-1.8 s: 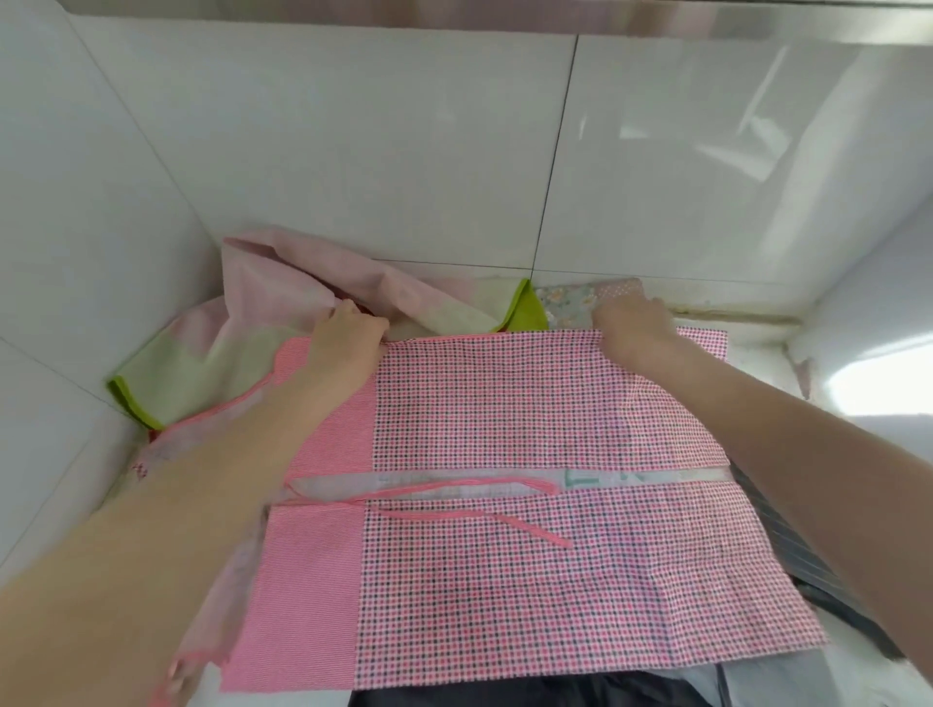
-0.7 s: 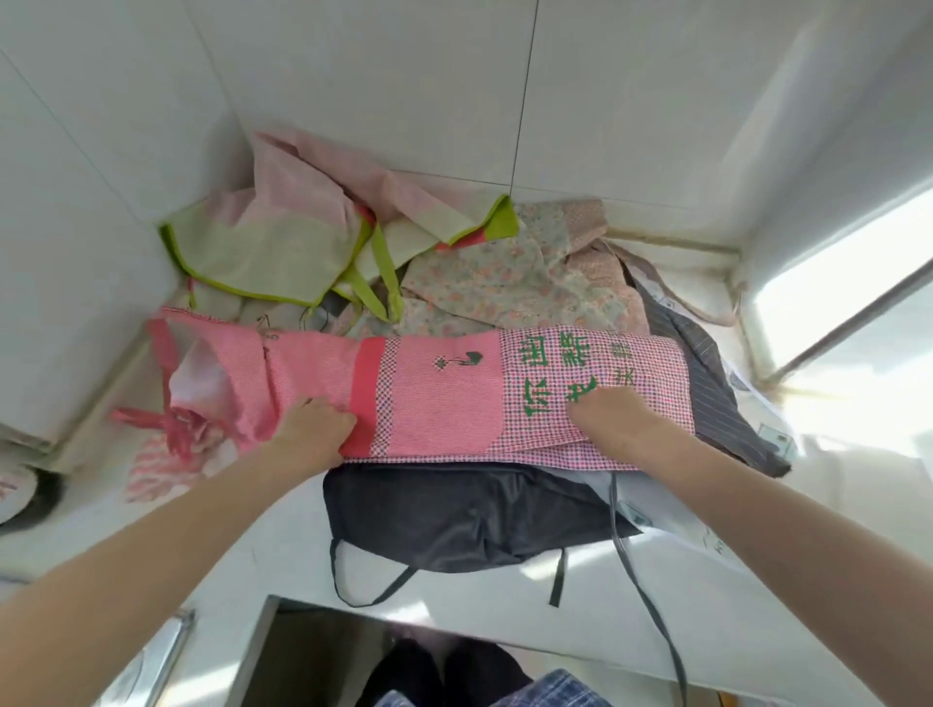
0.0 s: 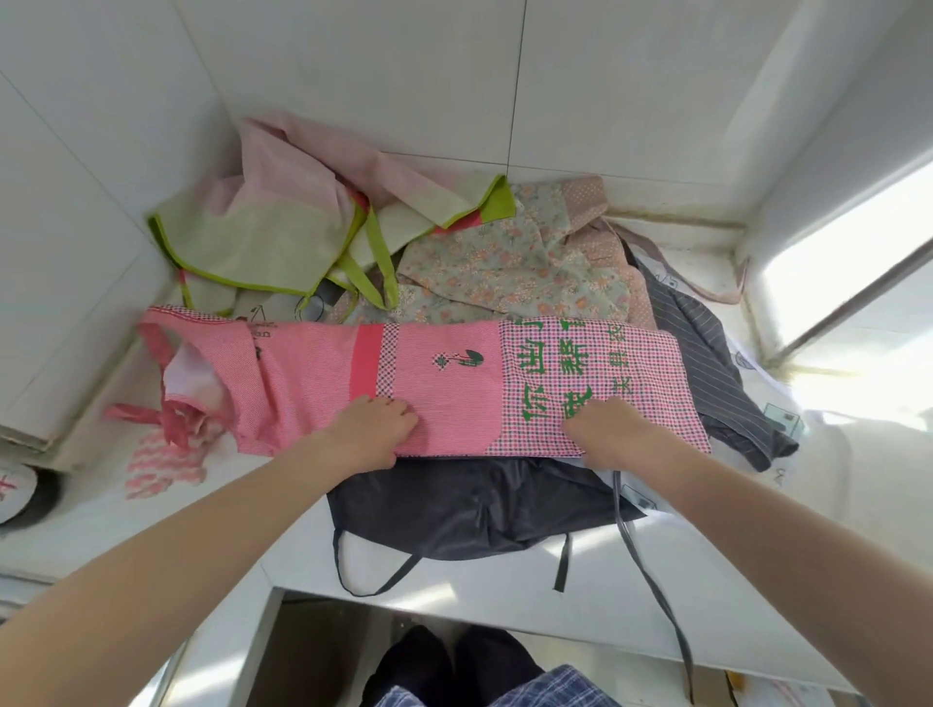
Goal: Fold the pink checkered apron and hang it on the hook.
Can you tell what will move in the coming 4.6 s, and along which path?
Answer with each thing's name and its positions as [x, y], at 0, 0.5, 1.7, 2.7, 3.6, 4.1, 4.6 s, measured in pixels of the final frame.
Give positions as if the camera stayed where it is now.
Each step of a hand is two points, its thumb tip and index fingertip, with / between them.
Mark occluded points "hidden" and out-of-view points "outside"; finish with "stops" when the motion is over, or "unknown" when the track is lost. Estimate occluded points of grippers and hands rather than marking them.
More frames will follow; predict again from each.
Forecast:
pink checkered apron: [430, 389] [432, 393] [501, 414] [508, 427] [445, 396] [395, 316] [396, 327]
left hand: [395, 447]/[408, 421] [435, 338]/[446, 310] [447, 356]/[437, 361] [201, 346]/[198, 352] [293, 241]/[281, 249] [359, 302]/[368, 302] [371, 384]/[362, 396]
right hand: [590, 446]/[580, 437] [560, 320]/[543, 314] [566, 367]/[570, 355] [458, 358]/[442, 349] [401, 337]/[404, 330] [421, 251]/[419, 250] [479, 370]/[490, 341]

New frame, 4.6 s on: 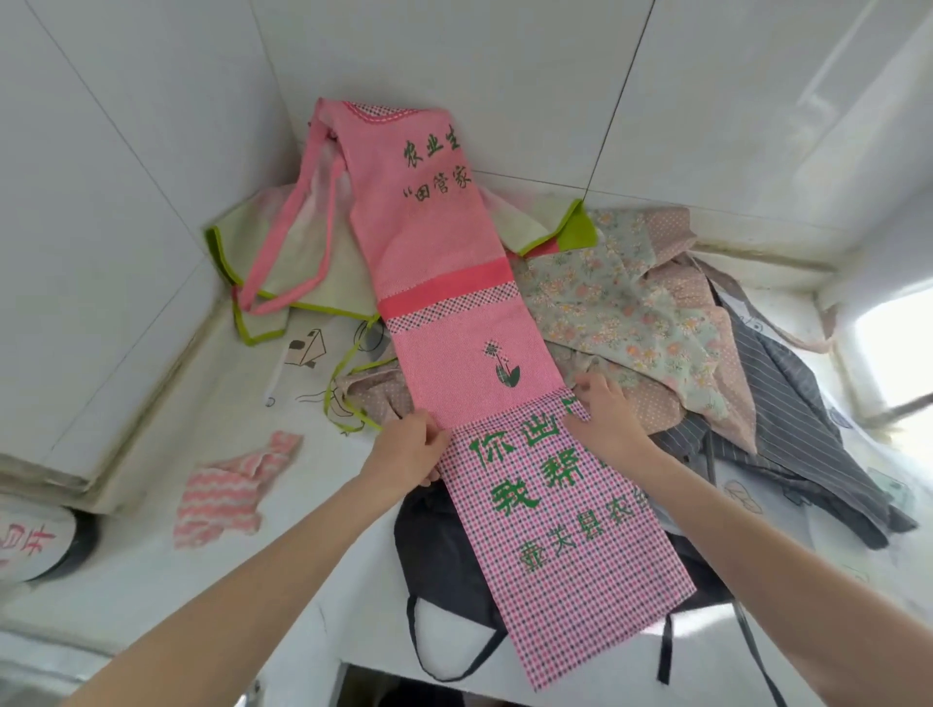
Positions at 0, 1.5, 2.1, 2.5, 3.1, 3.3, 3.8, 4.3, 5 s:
pink checkered apron: [474, 364] [488, 413] [485, 405] [483, 413] [473, 411] stops
left hand: [446, 427]/[437, 442] [462, 562]/[464, 575] [428, 617]/[470, 619] [448, 616]/[463, 610] [430, 592]/[405, 646] [420, 578]/[391, 649] [531, 625]/[504, 532] [496, 655]/[460, 535] [407, 566]/[397, 568]
right hand: [564, 418]/[572, 384] [587, 602]/[583, 565] [654, 620]/[590, 579] [594, 620]/[569, 545] [547, 521]/[579, 561] [547, 511]/[576, 555] [558, 502]/[578, 538] [551, 592]/[520, 515] [545, 500]/[558, 538]

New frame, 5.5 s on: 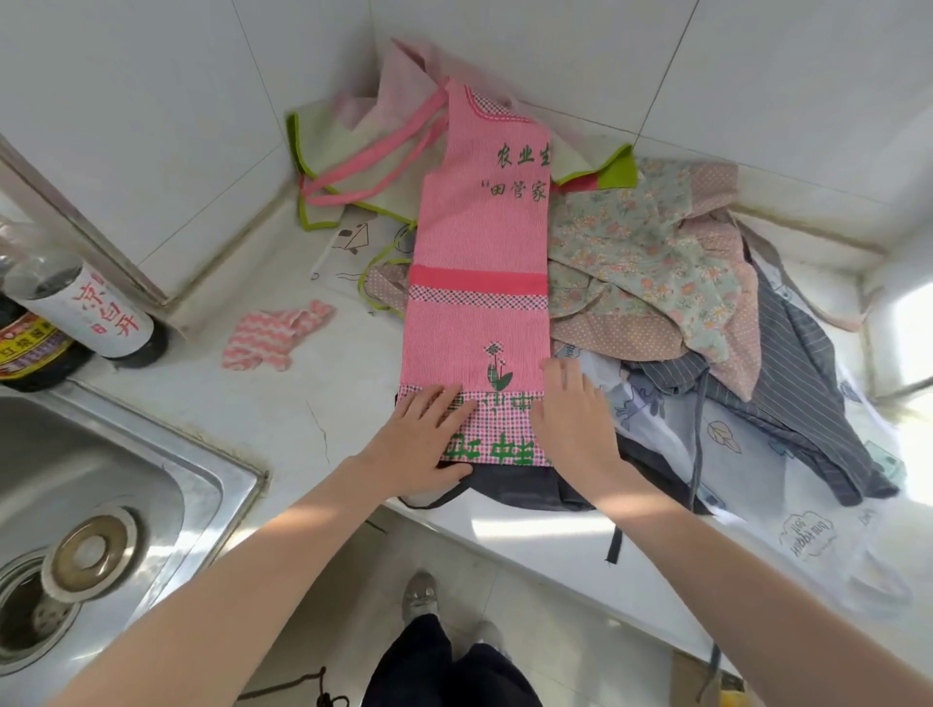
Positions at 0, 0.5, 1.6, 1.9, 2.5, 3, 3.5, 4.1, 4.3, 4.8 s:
pink checkered apron: [478, 299] [478, 290] [477, 300] [478, 282] [481, 315] [479, 314] [485, 306] [488, 351] [486, 348] [486, 338]
left hand: [466, 467]/[460, 413] [405, 410]/[420, 382] [443, 434]/[449, 374] [402, 379]/[408, 360] [406, 376]/[390, 360] [443, 432]/[449, 387] [410, 351]/[408, 347] [454, 441]/[450, 398] [453, 453]/[451, 403] [414, 391]/[424, 368]
right hand: [542, 406]/[548, 382] [538, 434]/[509, 391] [517, 444]/[504, 380] [528, 390]/[523, 378] [537, 391]/[540, 413] [497, 439]/[497, 375] [530, 369]/[545, 391] [544, 401]/[550, 408] [505, 445]/[514, 385] [541, 406]/[522, 373]

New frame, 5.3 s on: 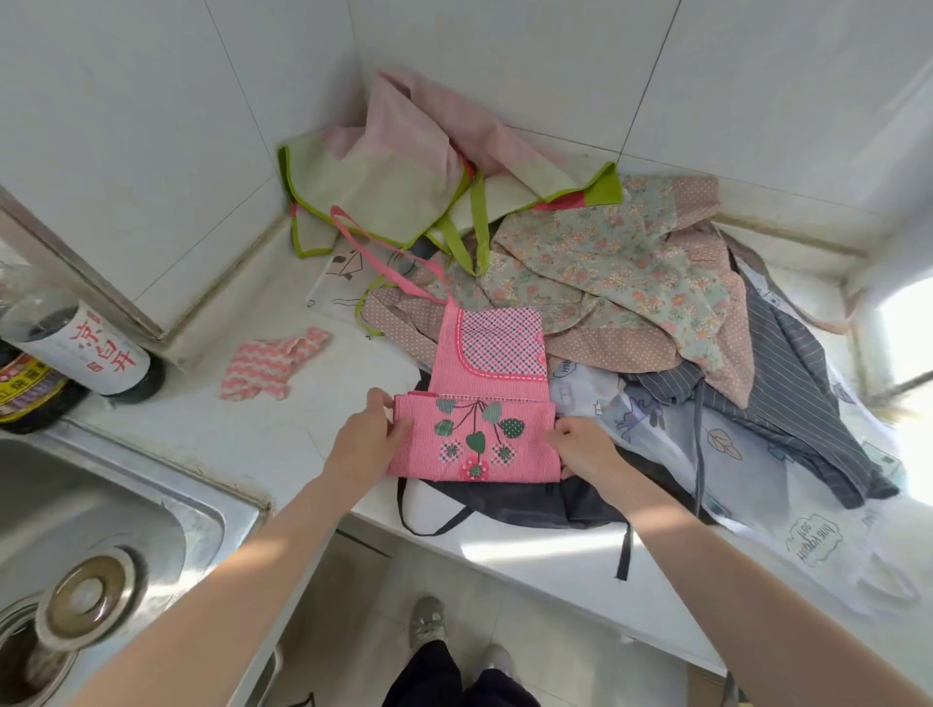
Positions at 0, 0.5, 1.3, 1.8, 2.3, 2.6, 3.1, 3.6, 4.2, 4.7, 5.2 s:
pink checkered apron: [481, 415] [483, 411] [488, 447] [478, 450] [480, 449] [523, 354] [599, 255] [604, 221] [627, 179] [611, 146] [640, 112]
left hand: [405, 415]/[390, 407] [472, 470]/[484, 403] [437, 431]/[422, 394] [437, 377]/[469, 356] [457, 374]/[438, 361] [495, 301]/[482, 288] [533, 213]/[543, 178] [553, 79]/[528, 101] [525, 150]/[509, 135] [525, 87]/[507, 89] [581, 4]/outside
right hand: [546, 431]/[554, 447] [515, 465]/[512, 397] [540, 439]/[555, 452] [492, 446]/[512, 380] [486, 442]/[490, 420] [539, 345]/[539, 349] [622, 249]/[618, 254] [626, 217]/[620, 226] [647, 175]/[647, 185] [634, 123]/[621, 113] [655, 89]/[657, 69]

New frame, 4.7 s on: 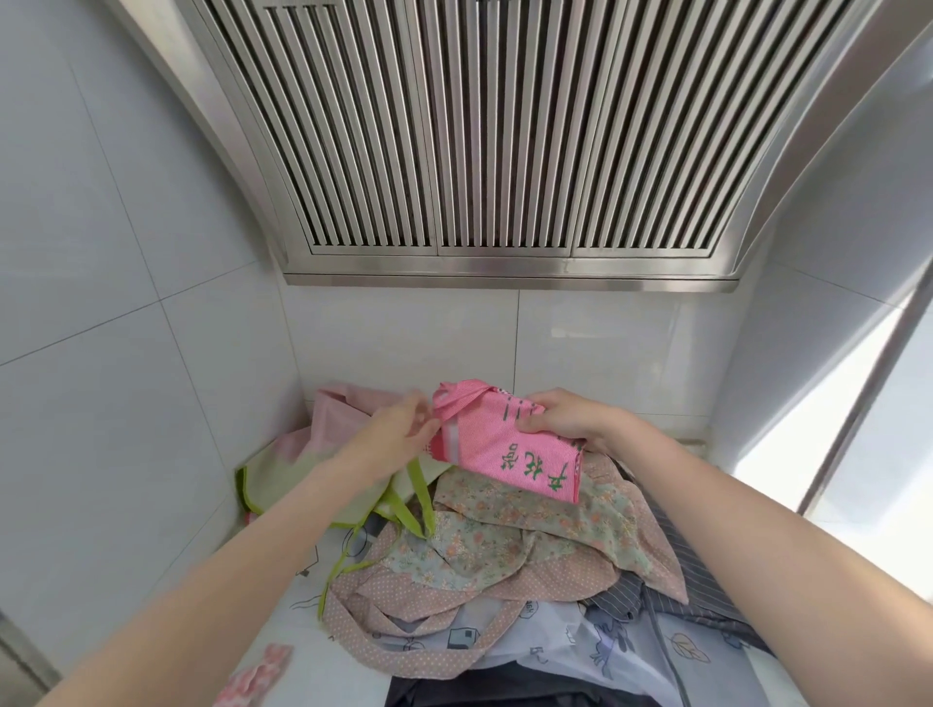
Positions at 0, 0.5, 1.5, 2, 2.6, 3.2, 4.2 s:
pink checkered apron: [506, 442] [518, 423] [499, 393] [451, 345] [466, 366] [477, 417] [651, 445]
left hand: [442, 420]/[430, 420] [466, 382]/[460, 386] [463, 346]/[458, 309] [447, 340]/[441, 338] [461, 355]/[465, 356] [477, 415]/[473, 412] [641, 421]/[634, 406]
right hand: [515, 426]/[506, 420] [521, 406]/[518, 390] [507, 370]/[505, 372] [476, 399]/[486, 384] [523, 410]/[517, 390] [499, 360]/[485, 343] [650, 321]/[632, 367]

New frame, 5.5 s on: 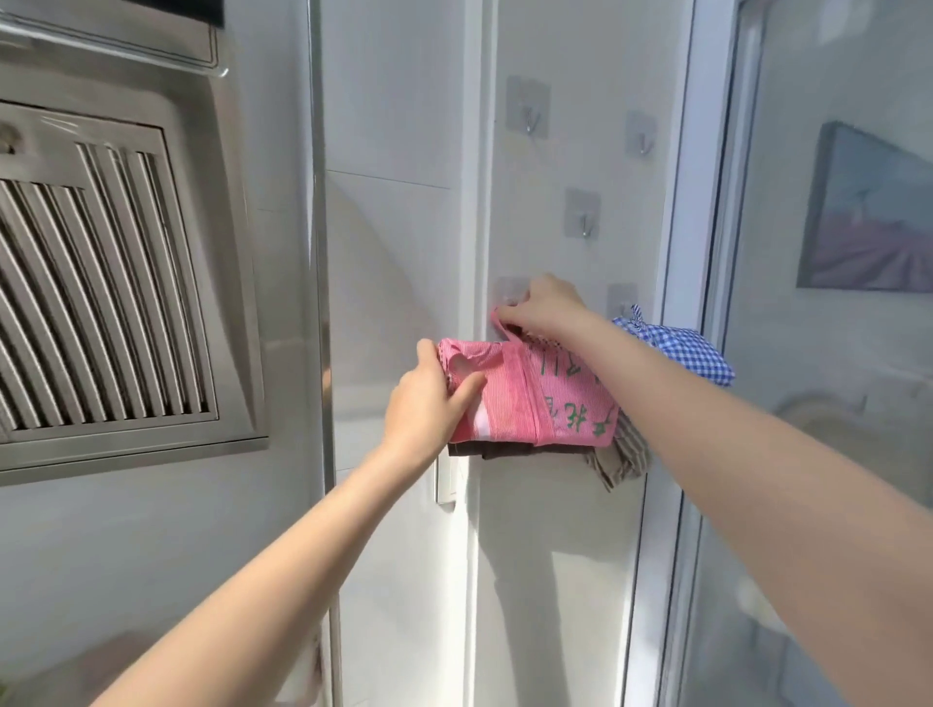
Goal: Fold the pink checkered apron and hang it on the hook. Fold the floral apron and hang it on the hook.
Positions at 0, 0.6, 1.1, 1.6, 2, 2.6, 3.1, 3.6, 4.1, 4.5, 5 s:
pink checkered apron: [525, 394] [522, 429] [474, 444] hidden hidden hidden hidden hidden hidden hidden hidden
left hand: [480, 366]/[437, 370] [485, 409]/[444, 406] [111, 655]/[125, 613] outside outside outside unknown
right hand: [499, 314]/[522, 316] [534, 351]/[536, 335] [157, 569]/[155, 568] outside outside outside outside outside [76, 489]/[100, 483] outside outside

